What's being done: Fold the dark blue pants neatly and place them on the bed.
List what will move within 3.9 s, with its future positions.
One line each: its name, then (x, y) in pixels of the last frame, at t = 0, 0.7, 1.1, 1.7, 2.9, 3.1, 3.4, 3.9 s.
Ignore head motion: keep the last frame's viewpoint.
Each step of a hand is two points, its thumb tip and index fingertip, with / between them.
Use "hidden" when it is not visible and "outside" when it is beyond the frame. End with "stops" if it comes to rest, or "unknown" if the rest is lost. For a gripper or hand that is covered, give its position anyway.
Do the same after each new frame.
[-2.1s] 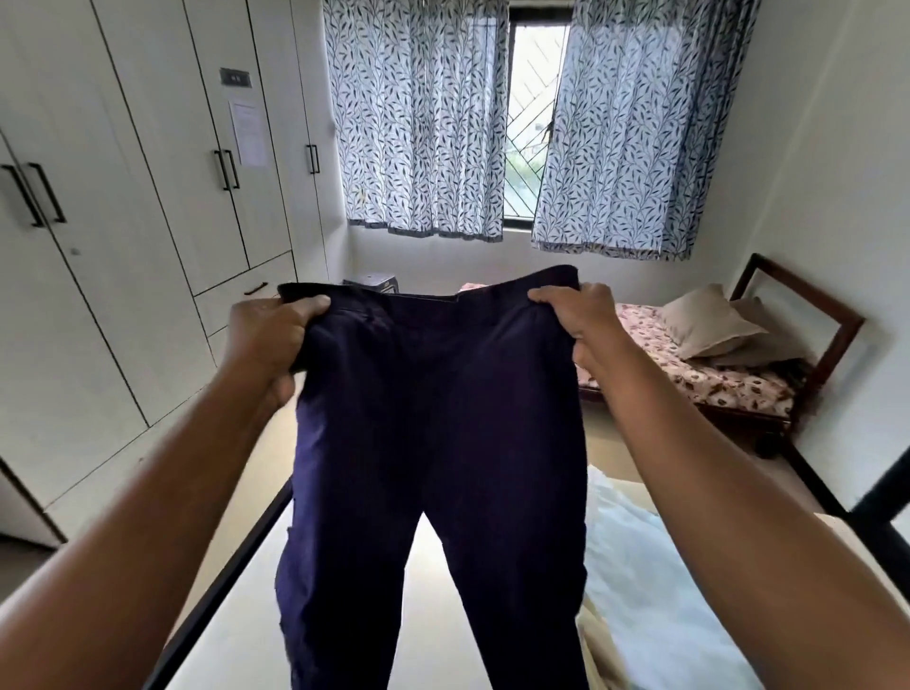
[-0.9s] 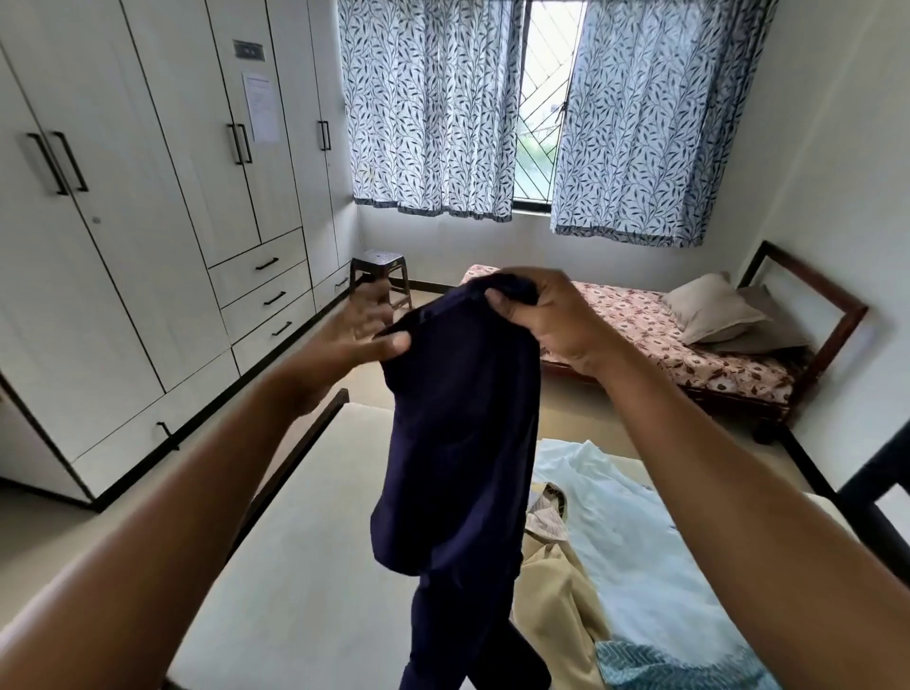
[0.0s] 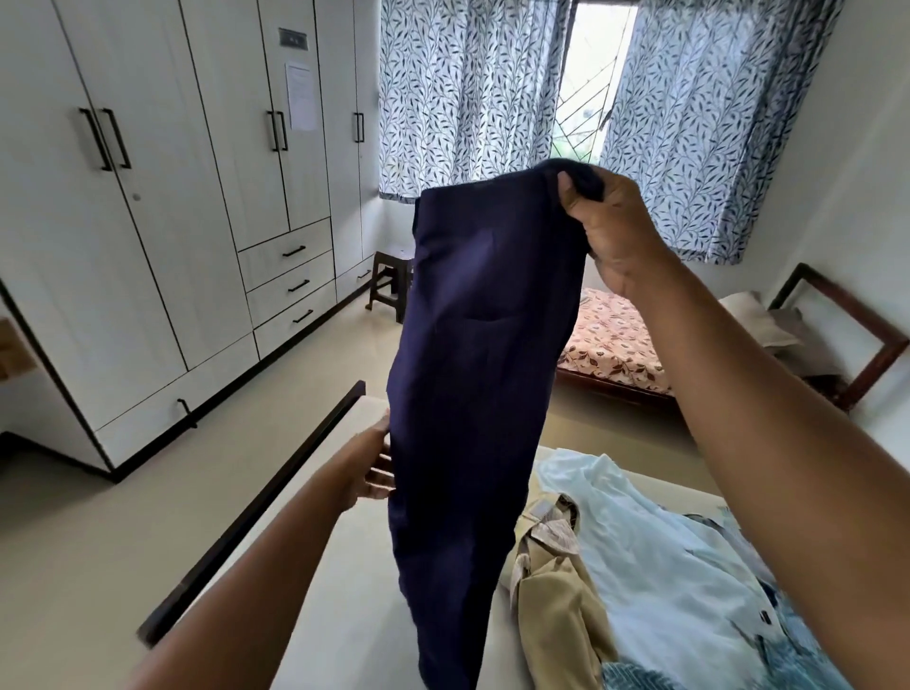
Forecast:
dark blue pants: (469, 405) (498, 395) (491, 370) (491, 378) (409, 509) (408, 472) (394, 452) (401, 515)
left hand: (395, 416)/(408, 464) (407, 338)/(422, 336) (391, 327)/(388, 302) (384, 358)/(389, 340) (320, 414)/(326, 420) (319, 393)/(313, 395) (333, 384)/(341, 366) (330, 408)/(321, 407)
right hand: (557, 180)/(545, 175) (663, 202)/(654, 195) (652, 199)/(642, 192) (647, 199)/(638, 192) (488, 424)/(486, 425) (503, 408)/(513, 401) (473, 428)/(478, 416) (473, 410)/(486, 411)

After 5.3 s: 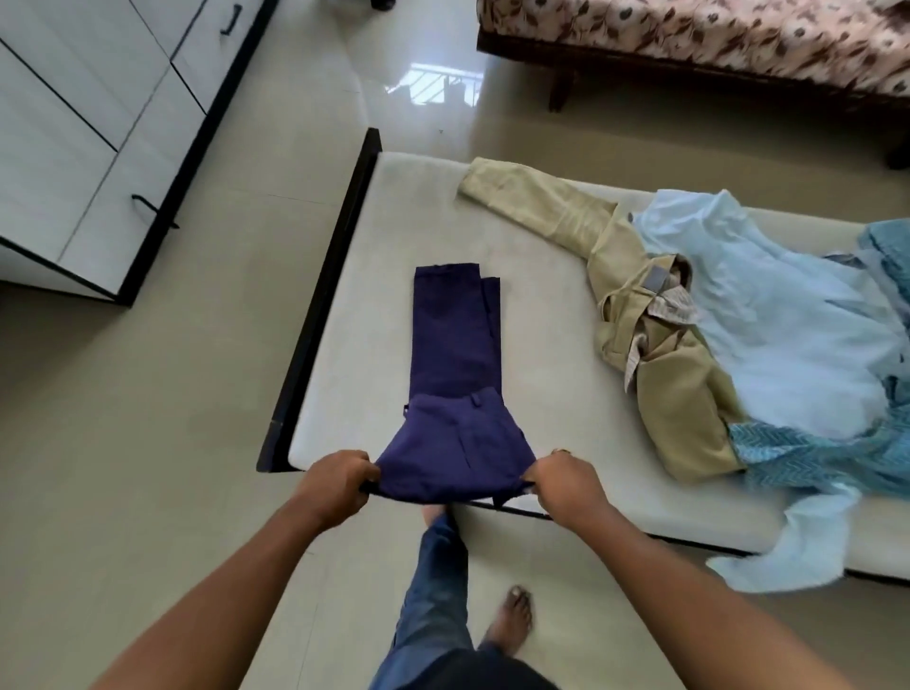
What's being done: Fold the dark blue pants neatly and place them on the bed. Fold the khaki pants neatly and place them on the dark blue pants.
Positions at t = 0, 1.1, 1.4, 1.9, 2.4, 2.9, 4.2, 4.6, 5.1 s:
dark blue pants: (456, 405) (451, 348) (450, 347) (451, 337) (413, 199) (414, 236) stops
khaki pants: (643, 306) (643, 306) (643, 306) (643, 306) (643, 306) (643, 306) (593, 312) (614, 307) (661, 331)
left hand: (358, 490)/(372, 487) (376, 298)/(374, 287) (423, 354)/(410, 369) (426, 325)/(428, 332) (382, 192)/(384, 188) (383, 262)/(371, 258) (661, 346)/(623, 339) (677, 302)/(675, 304) (801, 251)/(812, 253)
right hand: (532, 482)/(522, 484) (515, 297)/(518, 293) (479, 343)/(504, 353) (484, 328)/(483, 327) (458, 203)/(451, 202) (444, 274)/(455, 275) (691, 412)/(689, 394) (784, 366)/(781, 371) outside

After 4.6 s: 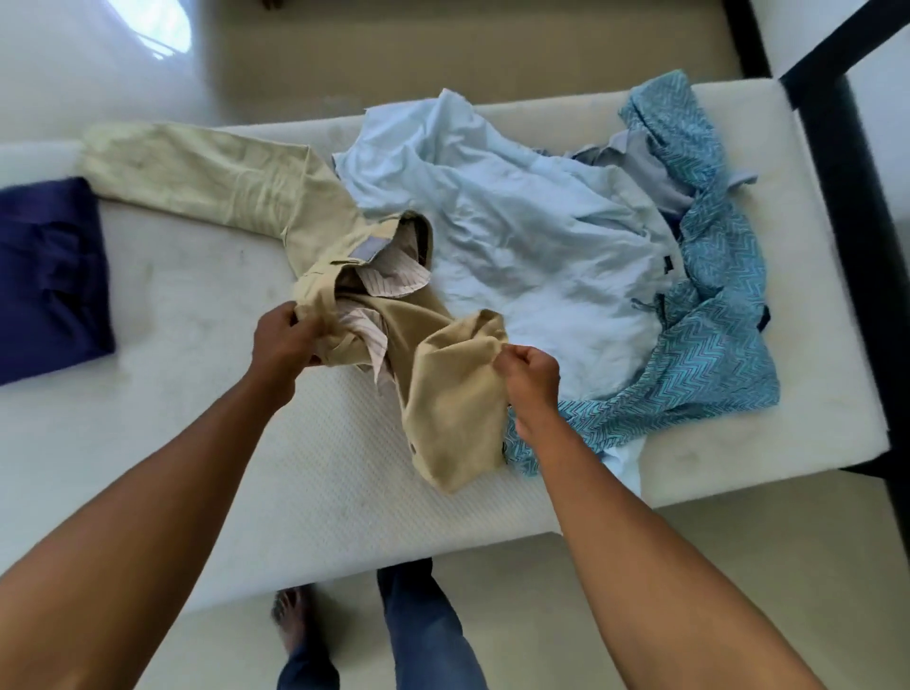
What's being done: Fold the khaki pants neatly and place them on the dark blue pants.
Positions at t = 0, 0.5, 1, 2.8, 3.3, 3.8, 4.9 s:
khaki pants: (363, 285) (369, 338) (284, 585) (506, 530) outside (356, 601) (447, 634)
left hand: (323, 315)/(327, 316) (51, 380)/(78, 377) unknown
right hand: (491, 356)/(493, 360) (584, 351)/(565, 356) unknown

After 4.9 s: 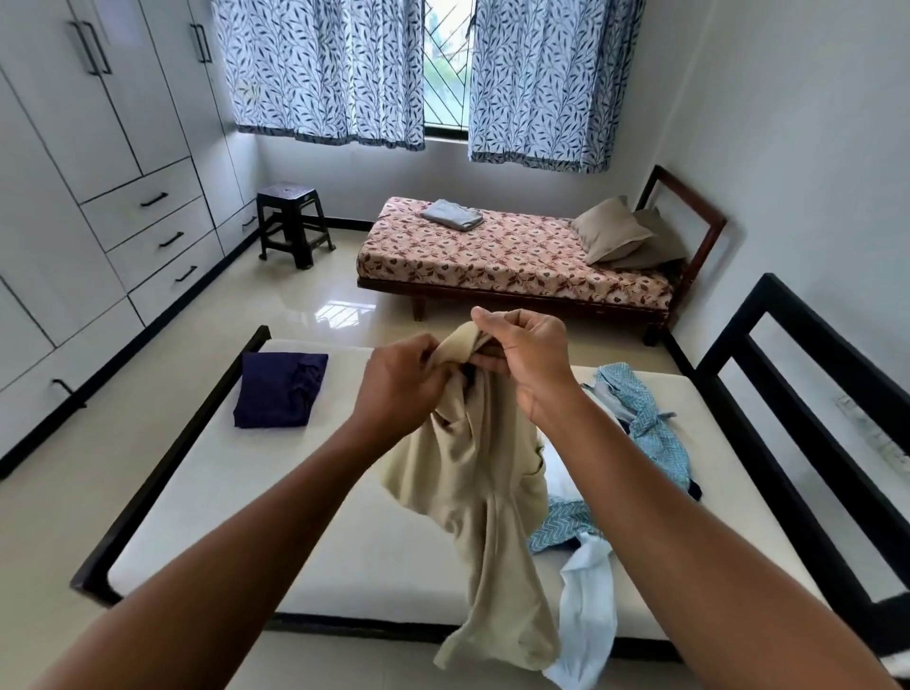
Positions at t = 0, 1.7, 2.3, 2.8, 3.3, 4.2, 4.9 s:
khaki pants: (476, 477) (430, 555) (402, 553) (381, 552) (391, 528) (402, 509) (411, 554)
left hand: (455, 363)/(447, 361) (451, 387)/(440, 421) unknown
right hand: (478, 312)/(486, 328) (461, 425)/(447, 423) unknown

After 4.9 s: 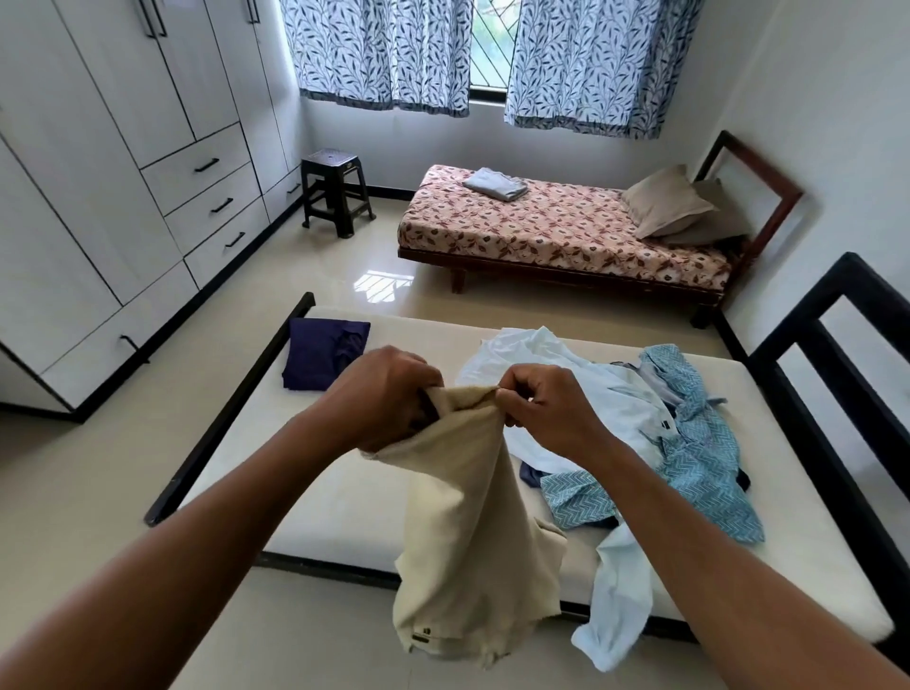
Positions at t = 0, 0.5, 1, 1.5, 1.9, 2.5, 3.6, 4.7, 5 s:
khaki pants: (469, 519) (462, 530) (446, 523) (443, 527) (453, 506) (435, 485) (464, 473) (458, 500) (442, 508)
left hand: (425, 396)/(438, 393) (469, 368)/(455, 400) (459, 388)/(443, 410) (454, 389)/(432, 416) (450, 349)/(445, 403) (432, 293)/(446, 346) (433, 350)/(442, 385) (473, 353)/(454, 378) (468, 371)/(463, 395)
right hand: (506, 397)/(507, 411) (493, 419)/(481, 417) (478, 461)/(478, 464) (477, 457)/(475, 461) (487, 373)/(507, 389) (490, 356)/(527, 375) (538, 351)/(530, 355) (491, 396)/(480, 401) (481, 437)/(481, 440)

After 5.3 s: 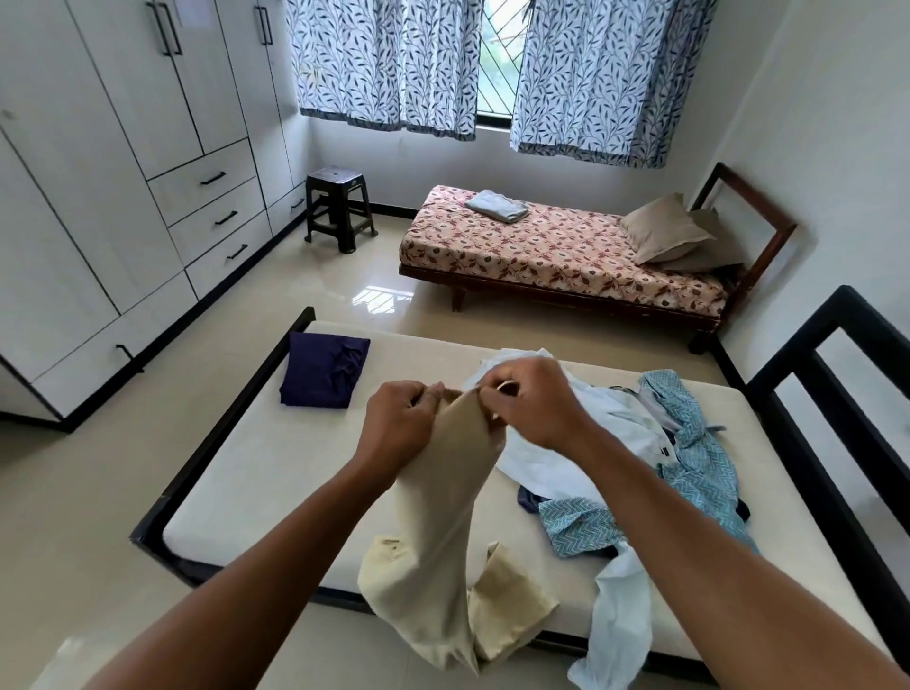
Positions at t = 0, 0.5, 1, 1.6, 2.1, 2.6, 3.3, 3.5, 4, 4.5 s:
khaki pants: (438, 534) (425, 519) (438, 537) (456, 519) (486, 526) (479, 521) (471, 524) (466, 525) (486, 527) (471, 540)
left hand: (437, 380)/(433, 419) (399, 357)/(421, 387) (462, 379)/(464, 422) (456, 401)/(454, 442) (523, 407)/(498, 400) (499, 385)/(509, 408) (489, 384)/(494, 403) (484, 393)/(483, 411) (508, 428)/(486, 442) (498, 415)/(474, 439)
right hand: (488, 393)/(478, 399) (543, 417)/(536, 425) (500, 447)/(509, 455) (560, 340)/(550, 342) (559, 352)/(556, 364) (556, 387)/(564, 389) (508, 405)/(520, 406) (531, 392)/(545, 405) (539, 355)/(536, 378) (512, 446)/(537, 379)

